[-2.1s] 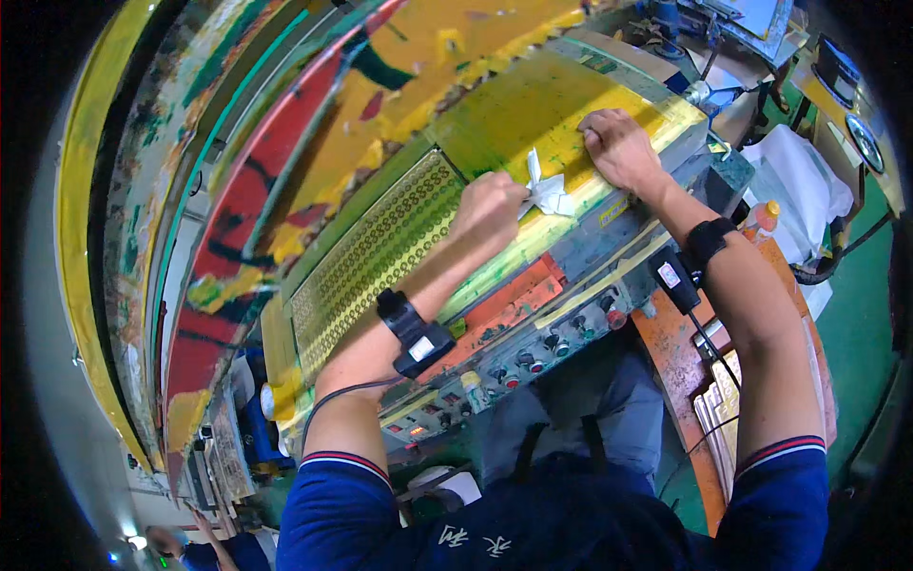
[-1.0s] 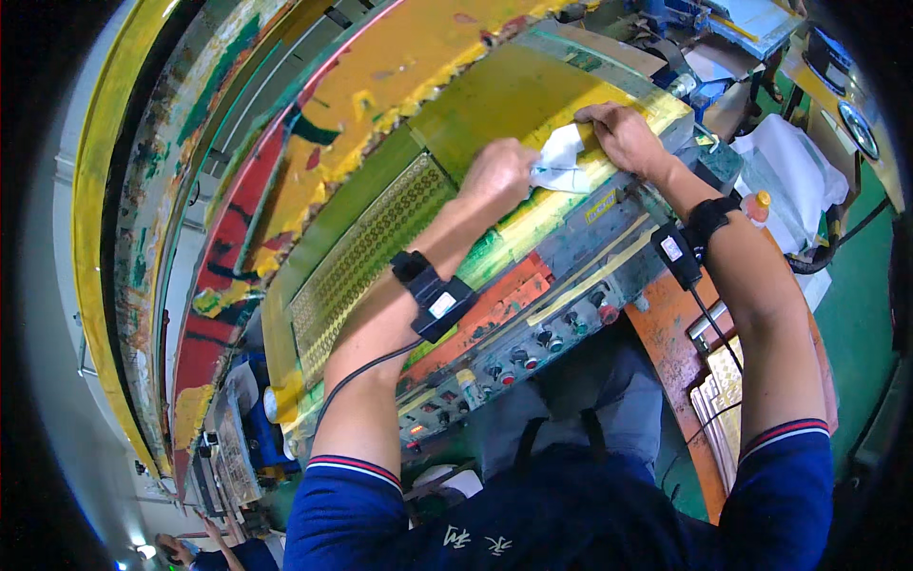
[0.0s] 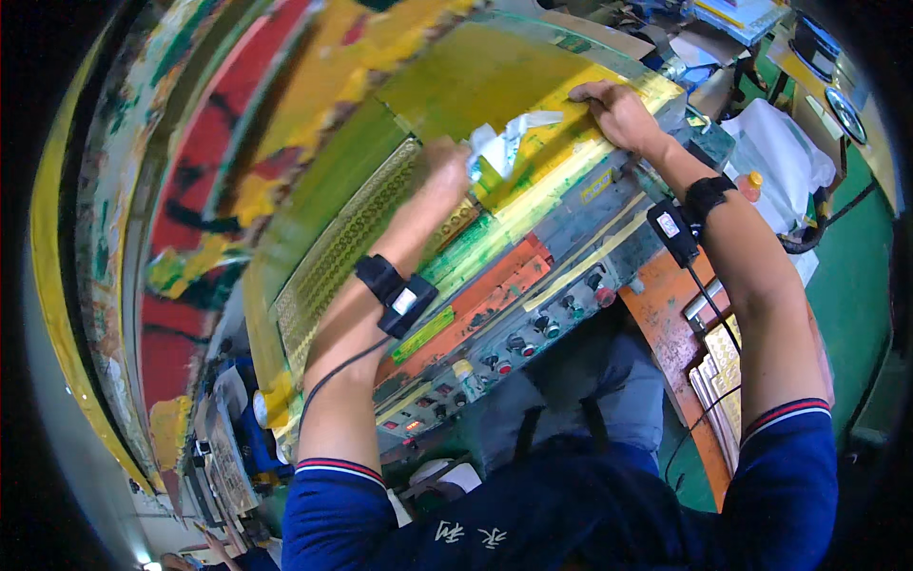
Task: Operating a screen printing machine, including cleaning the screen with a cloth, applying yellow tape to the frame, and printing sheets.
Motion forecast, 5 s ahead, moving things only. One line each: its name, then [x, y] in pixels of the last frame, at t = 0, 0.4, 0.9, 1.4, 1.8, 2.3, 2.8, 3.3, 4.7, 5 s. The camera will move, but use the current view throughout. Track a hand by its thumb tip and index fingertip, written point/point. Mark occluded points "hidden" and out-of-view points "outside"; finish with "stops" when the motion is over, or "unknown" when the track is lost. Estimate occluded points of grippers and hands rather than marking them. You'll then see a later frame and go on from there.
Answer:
white ink-stained cloth: [502, 144] [482, 153] [546, 151] [496, 139] [525, 136] [506, 187] [506, 155] [793, 151] hidden hidden
left hand: [458, 156]/[461, 157] [471, 168]/[472, 164] [529, 168]/[533, 158] [499, 135]/[496, 137] [518, 141]/[517, 141] [507, 167]/[508, 165] [497, 161]/[497, 155] [787, 140]/[783, 130] [426, 415]/[423, 382] [302, 442]/[289, 431]
right hand: [597, 105]/[575, 93] [595, 101]/[580, 97] [587, 98]/[579, 96] [596, 101]/[585, 98] [594, 100]/[583, 99] [605, 101]/[593, 100] [616, 103]/[596, 96] [784, 375]/[777, 355] [576, 357]/[560, 344] [417, 432]/[401, 418]

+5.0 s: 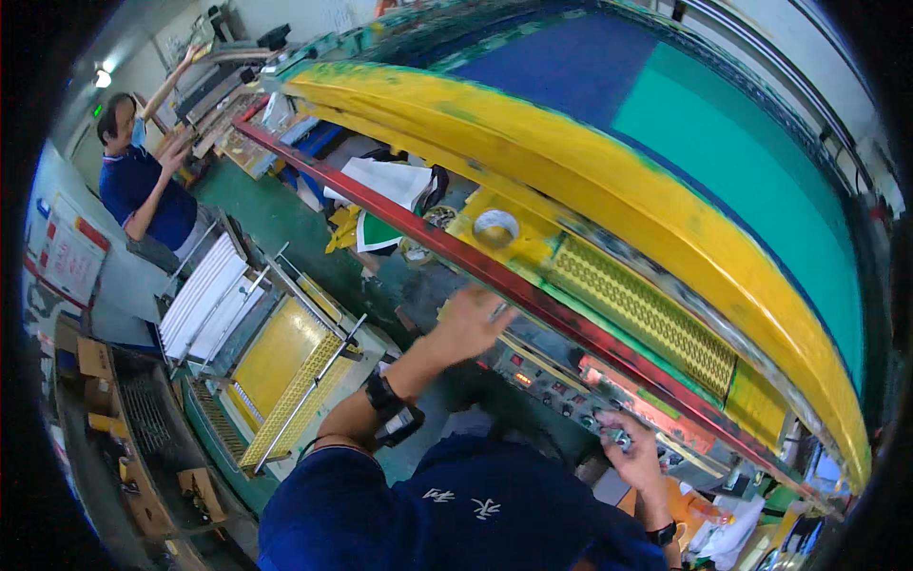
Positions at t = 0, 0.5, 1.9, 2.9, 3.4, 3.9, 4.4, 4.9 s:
yellow tape roll: [495, 231] [491, 227] [596, 449] [570, 429] [569, 447] [571, 463] [583, 456] [576, 461]
left hand: [517, 319]/[521, 298] [518, 251]/[523, 230] [576, 474]/[606, 459] [569, 462]/[592, 448] [560, 468]/[574, 435] [558, 487]/[574, 474] [568, 479]/[584, 457] [564, 477]/[580, 453]
right hand: [607, 438]/[607, 419] [575, 432]/[575, 410] [601, 474]/[601, 457] [589, 445]/[584, 448] [586, 462]/[593, 458] [587, 485]/[591, 482] [596, 477]/[610, 468] [589, 484]/[596, 479]

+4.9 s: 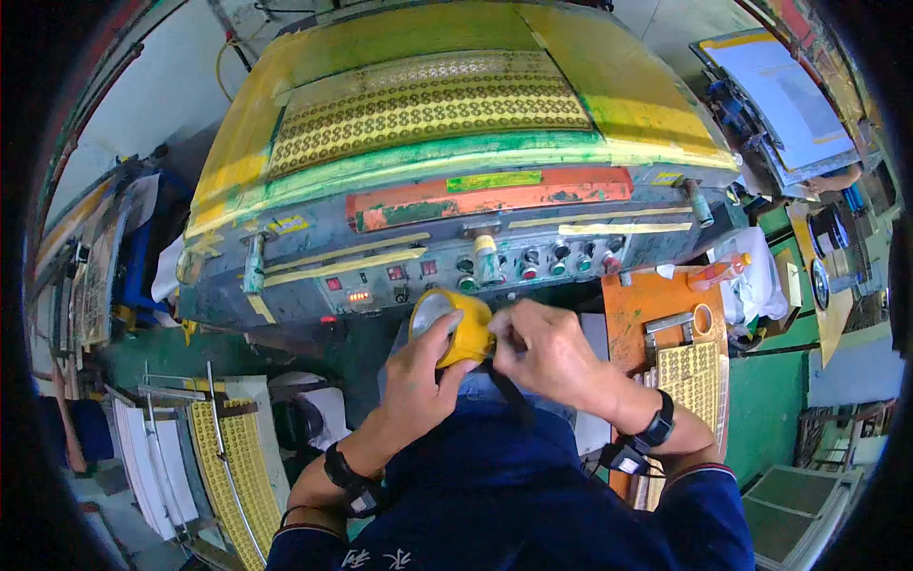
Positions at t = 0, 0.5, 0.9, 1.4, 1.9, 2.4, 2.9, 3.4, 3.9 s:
yellow tape roll: [452, 327] [496, 383] [483, 388] [491, 389] [480, 396] [479, 392] [480, 389] [475, 381] [478, 382]
left hand: [469, 360]/[452, 313] [501, 369]/[492, 354] [488, 376]/[476, 371] [492, 384]/[480, 374] [469, 390]/[459, 373] [473, 378]/[469, 358] [477, 377]/[472, 370] [473, 379]/[470, 373] [471, 377]/[464, 365]
right hand: [504, 342]/[504, 328] [516, 367]/[521, 356] [509, 365]/[507, 355] [508, 372]/[506, 363] [497, 379]/[496, 372] [495, 371]/[496, 364] [497, 368]/[501, 353] [486, 385]/[481, 360] [487, 377]/[486, 368]

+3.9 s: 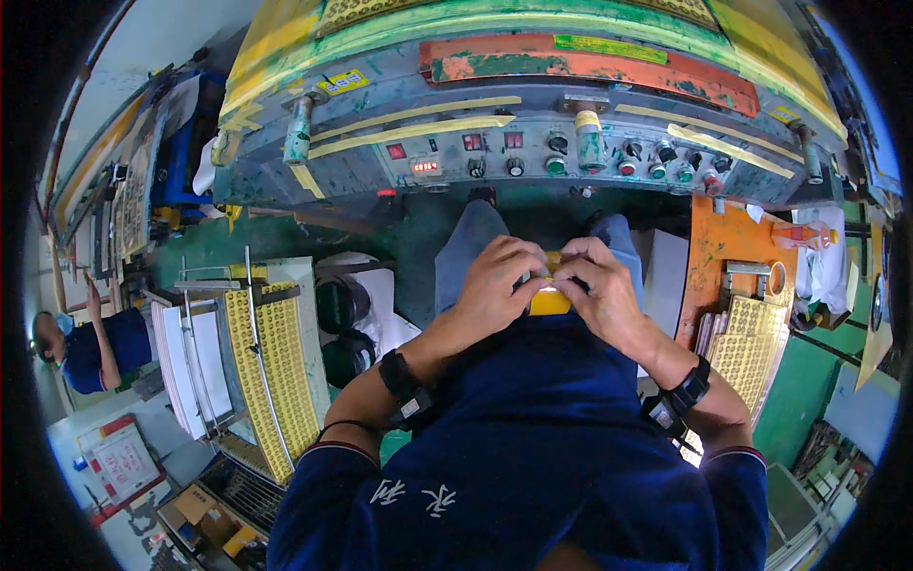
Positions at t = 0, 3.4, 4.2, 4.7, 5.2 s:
yellow tape roll: [549, 287] [295, 269] stops
long yellow tape strip: hidden outside [770, 81] [658, 5] outside
left hand: [544, 281]/[540, 265] [316, 544]/[296, 520] outside outside outside

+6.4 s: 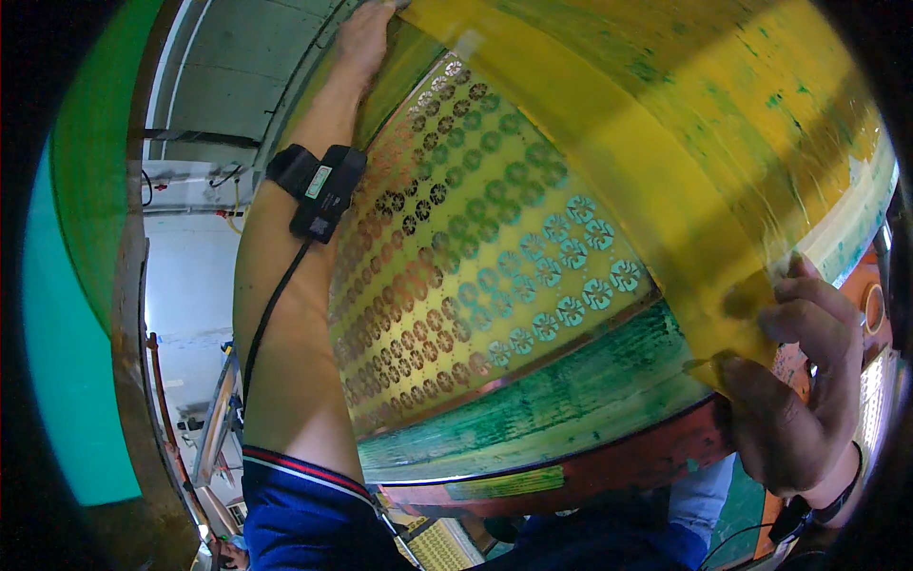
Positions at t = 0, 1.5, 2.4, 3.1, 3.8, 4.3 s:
long yellow tape strip: [599, 160] [608, 170] stops
right hand: [746, 385]/[744, 368] [740, 392]/[741, 377] [723, 426]/[745, 380] stops

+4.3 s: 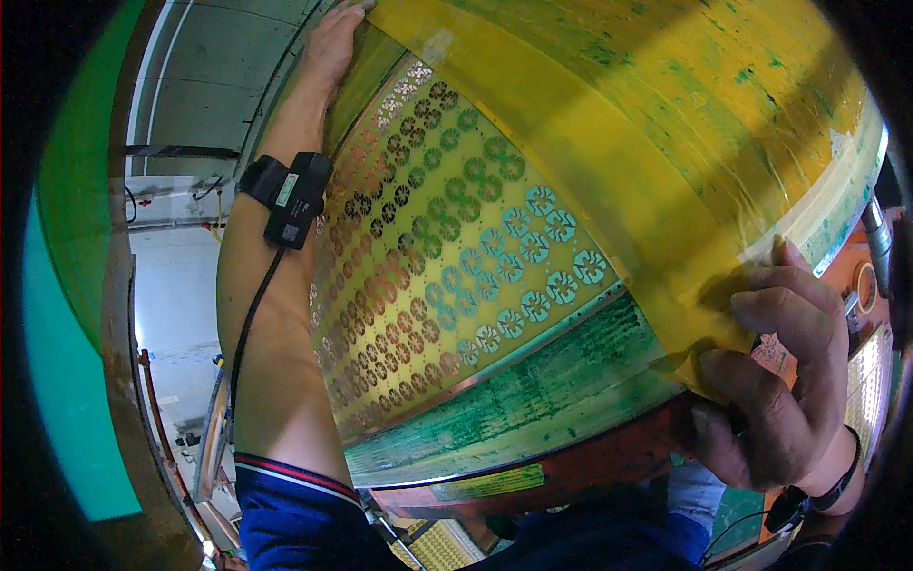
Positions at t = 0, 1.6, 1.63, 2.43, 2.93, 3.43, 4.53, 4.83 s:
long yellow tape strip: [579, 160] [587, 185] [587, 189] [547, 130] stops
left hand: [351, 14]/[356, 6] [347, 10]/[346, 7] [342, 10]/[345, 10] [387, 559]/[395, 533] [484, 544]/[493, 525] [504, 534]/[510, 522] [529, 532]/[537, 516] [533, 534]/[541, 517]
right hand: [711, 409]/[733, 368] [727, 439]/[756, 381] [745, 432]/[773, 378] [726, 343]/[752, 331] [731, 303]/[737, 319] [695, 370]/[705, 371] [725, 332]/[758, 296] [718, 337]/[749, 301]

